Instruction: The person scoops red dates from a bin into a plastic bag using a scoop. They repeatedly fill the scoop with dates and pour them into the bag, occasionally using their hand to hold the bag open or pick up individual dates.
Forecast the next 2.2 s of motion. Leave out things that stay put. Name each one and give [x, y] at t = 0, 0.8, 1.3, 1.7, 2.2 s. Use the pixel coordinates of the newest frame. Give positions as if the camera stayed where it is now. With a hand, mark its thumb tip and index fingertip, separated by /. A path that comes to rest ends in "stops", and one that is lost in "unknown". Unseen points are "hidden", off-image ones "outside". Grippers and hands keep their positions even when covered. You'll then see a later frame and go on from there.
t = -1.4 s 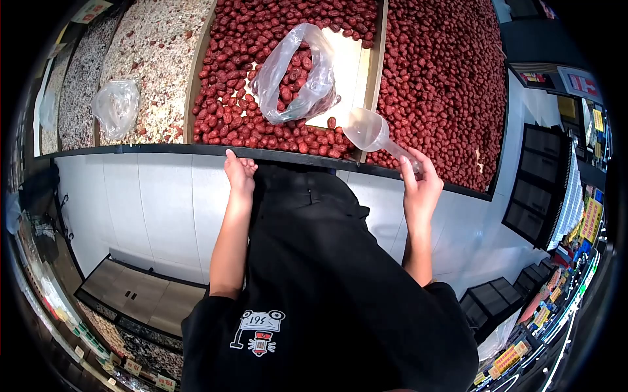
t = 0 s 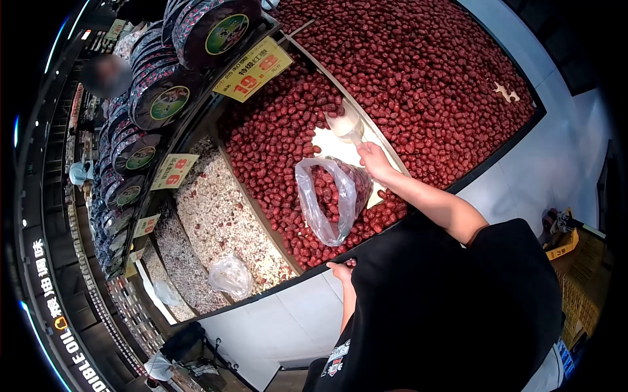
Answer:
clear plastic scoop: [346, 124] [322, 96] [330, 100] [350, 119] [388, 158]
right hand: [358, 146]/[358, 149] [317, 111]/[325, 120] [344, 130]/[348, 120] [372, 144]/[371, 126] [411, 172]/[406, 163]

